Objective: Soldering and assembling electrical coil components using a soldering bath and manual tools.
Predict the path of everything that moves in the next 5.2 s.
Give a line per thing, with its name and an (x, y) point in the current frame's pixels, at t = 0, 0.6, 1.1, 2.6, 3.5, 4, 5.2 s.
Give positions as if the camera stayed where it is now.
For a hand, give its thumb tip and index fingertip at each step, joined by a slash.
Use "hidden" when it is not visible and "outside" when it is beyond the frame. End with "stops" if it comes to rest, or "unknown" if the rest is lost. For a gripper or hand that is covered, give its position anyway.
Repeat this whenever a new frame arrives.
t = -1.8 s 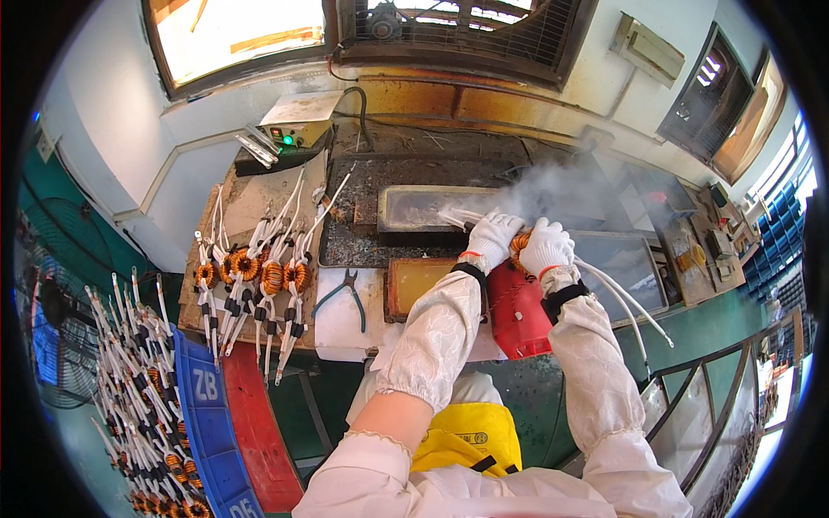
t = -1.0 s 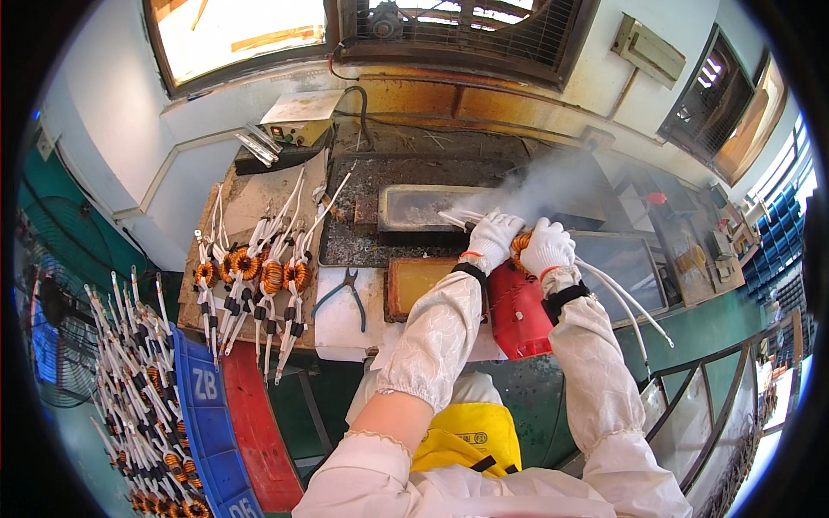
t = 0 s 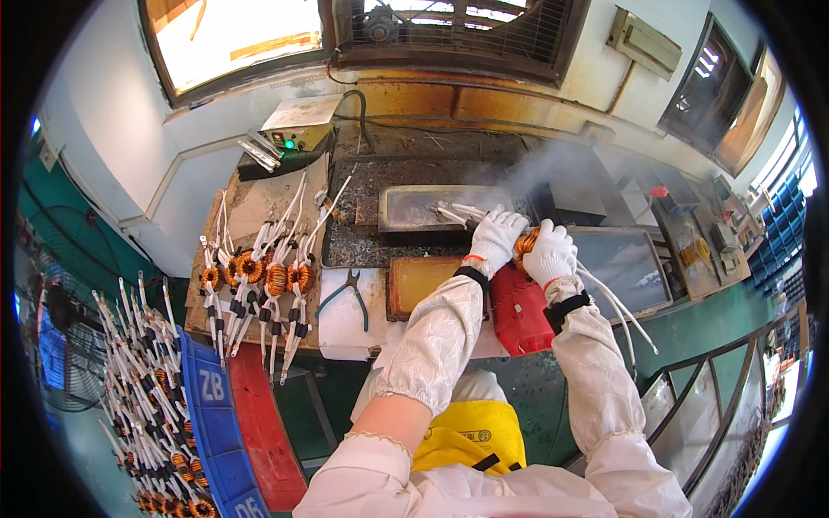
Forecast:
copper toroidal coil with white leads: (528, 240) (531, 241) (536, 250) (573, 285) (569, 298) (574, 293) (642, 375)
copper toroidal coil with white leads: (522, 250) (524, 250) (523, 260) (552, 291) (543, 294) (548, 298) (534, 296)
left hand: (516, 238)/(523, 219) (509, 252)/(515, 224) (523, 346)/(524, 319) (545, 307)/(524, 278) (561, 296)/(542, 278) (566, 301)/(545, 282) (546, 293)/(532, 279)
right hand: (529, 249)/(547, 232) (528, 253)/(546, 237) (522, 257)/(551, 247) (557, 286)/(587, 283) (559, 318)/(582, 279) (570, 303)/(584, 277) (650, 382)/(652, 350)

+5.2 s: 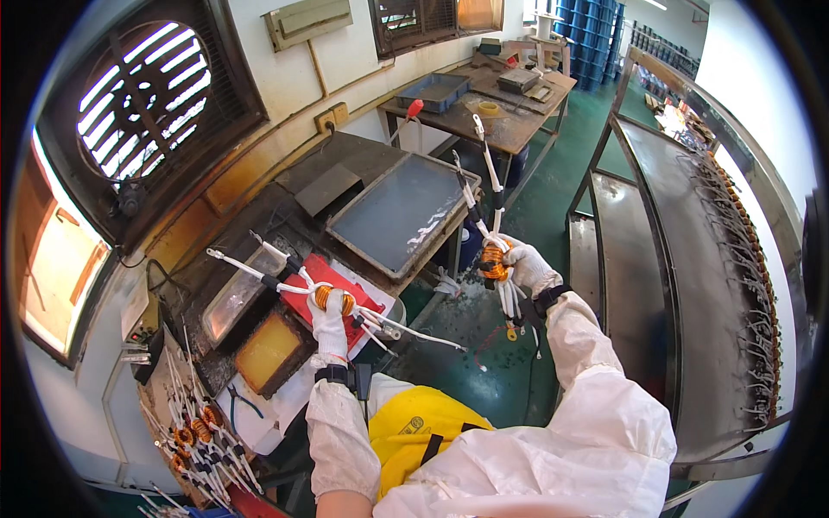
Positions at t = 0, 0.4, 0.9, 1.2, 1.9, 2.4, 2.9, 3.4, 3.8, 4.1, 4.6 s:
copper toroidal coil with white leads: (495, 262) (496, 257) (473, 245) (464, 242) (464, 234) (483, 230) (475, 252) (482, 259) (482, 251) (541, 172) (678, 236)
copper toroidal coil with white leads: (333, 299) (334, 298) (338, 298) (339, 298) (340, 297) (345, 291) (349, 286) (349, 278) (348, 282) (345, 282) (329, 294)
left hand: (333, 290)/(325, 288) (336, 289)/(326, 287) (339, 290)/(329, 287) (340, 291)/(329, 288) (344, 288)/(330, 285) (350, 282)/(334, 279) (356, 277)/(340, 276) (361, 270)/(338, 273) (356, 274)/(336, 277) (355, 274)/(339, 272) (335, 282)/(321, 280)
right hand: (507, 261)/(485, 236) (499, 255)/(499, 242) (474, 244)/(473, 232) (467, 242)/(468, 231) (471, 233)/(473, 223) (491, 214)/(494, 205) (495, 241)/(481, 226) (499, 244)/(492, 228) (494, 234)/(491, 223) (546, 163)/(546, 153) (672, 235)/(678, 229)

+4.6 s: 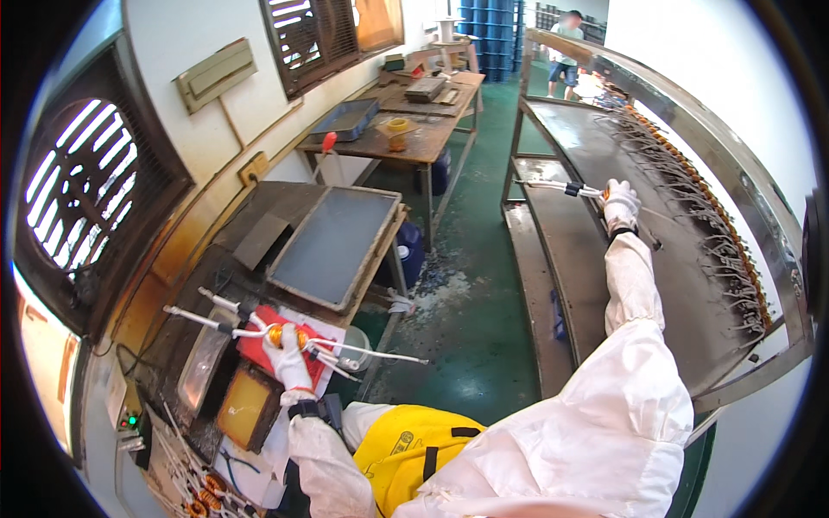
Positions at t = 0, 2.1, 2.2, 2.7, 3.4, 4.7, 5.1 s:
copper toroidal coil with white leads: (609, 196) (637, 230) stops
copper toroidal coil with white leads: (286, 338) (299, 327) (301, 328) (290, 330) (301, 320) (378, 293) (408, 269)
left hand: (288, 325)/(276, 326) (309, 319)/(289, 321) (308, 319)/(287, 321) (298, 326)/(261, 325) (284, 320)/(275, 299) (317, 367)/(308, 349) (317, 369)/(306, 350)
right hand: (606, 196)/(611, 189) (312, 343)/(302, 309) (305, 343)/(301, 311) (297, 337)/(302, 321) (303, 333)/(306, 312) (381, 292)/(373, 275) (412, 270)/(406, 254)

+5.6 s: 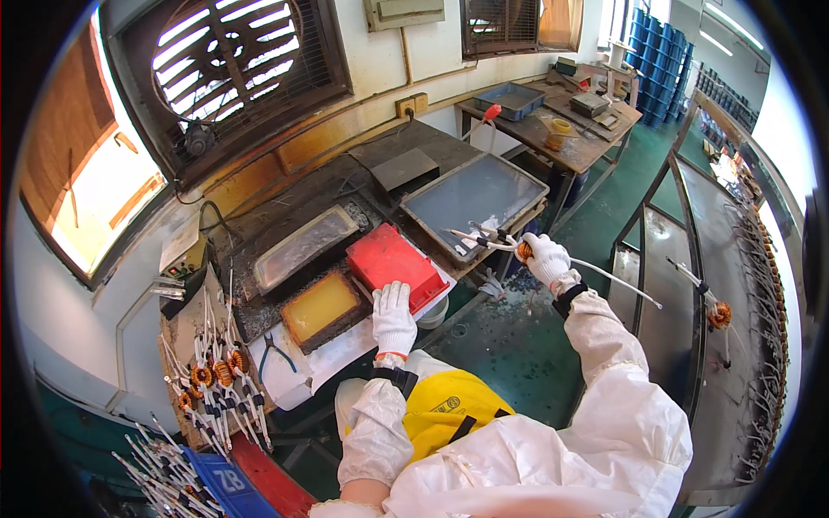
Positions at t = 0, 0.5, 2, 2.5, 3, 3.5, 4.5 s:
copper toroidal coil with white leads: (525, 250) (530, 248) (626, 250) (721, 324) (716, 371) (714, 367) hidden
left hand: (406, 308)/(404, 285) (406, 308)/(404, 285) (419, 357)/(422, 345) (413, 373)/(417, 365) (429, 375)/(432, 369) (425, 380)/(429, 373) (435, 386)/(435, 374)
right hand: (525, 253)/(527, 241) (530, 251)/(532, 241) (631, 248)/(631, 237) (718, 325)/(730, 317) (714, 370)/(723, 363) (709, 379)/(723, 365) (719, 311)/(732, 298)

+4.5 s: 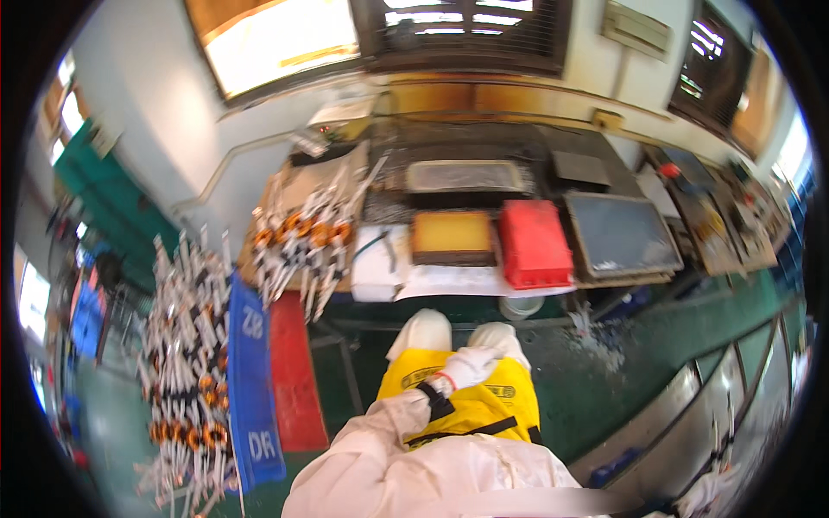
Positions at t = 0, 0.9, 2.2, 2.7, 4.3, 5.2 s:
copper toroidal coil with white leads: (297, 225) (297, 225) (297, 225) (297, 225) (286, 226) (312, 283)
left hand: (494, 361)/(500, 352) (386, 355)/(378, 350) (413, 383)/(406, 355) (383, 345)/(371, 334) (291, 244)/(279, 250) (336, 314)/(331, 314)
right hand: (723, 467)/(738, 464) (502, 354)/(506, 345) (508, 384)/(523, 360) (536, 333)/(549, 322) (535, 235)/(539, 235) (478, 217)/(475, 210)

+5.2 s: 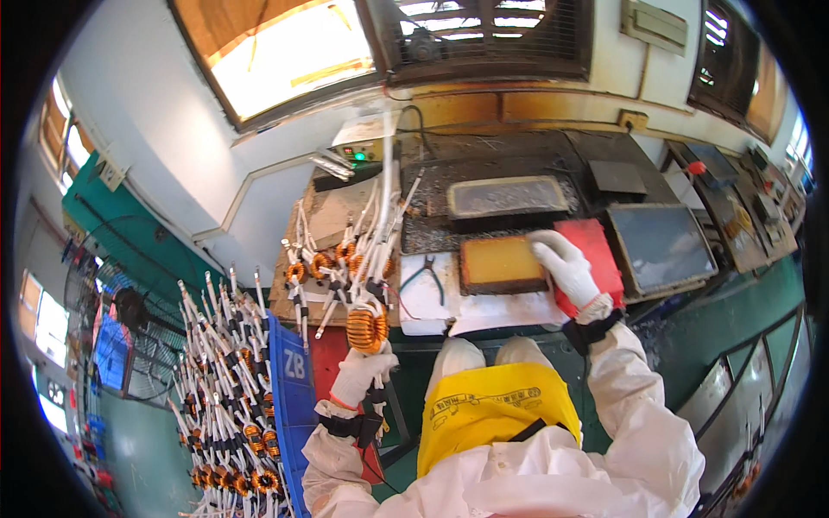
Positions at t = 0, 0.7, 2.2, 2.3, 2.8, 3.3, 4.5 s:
copper toroidal coil with white leads: (367, 329) (501, 357) (590, 256) (592, 255) (587, 254) (590, 255) (596, 254)
left hand: (392, 357)/(387, 356) (490, 384)/(491, 359) (528, 261)/(532, 264) (519, 252)/(525, 259) (525, 274)/(524, 278) (492, 274)/(485, 262) (415, 271)/(407, 266)
right hand: (538, 248)/(532, 238) (599, 273)/(592, 263) (592, 263)/(591, 248) (591, 261)/(592, 247) (591, 260)/(593, 246) (591, 260)/(594, 246) (602, 260)/(598, 246)

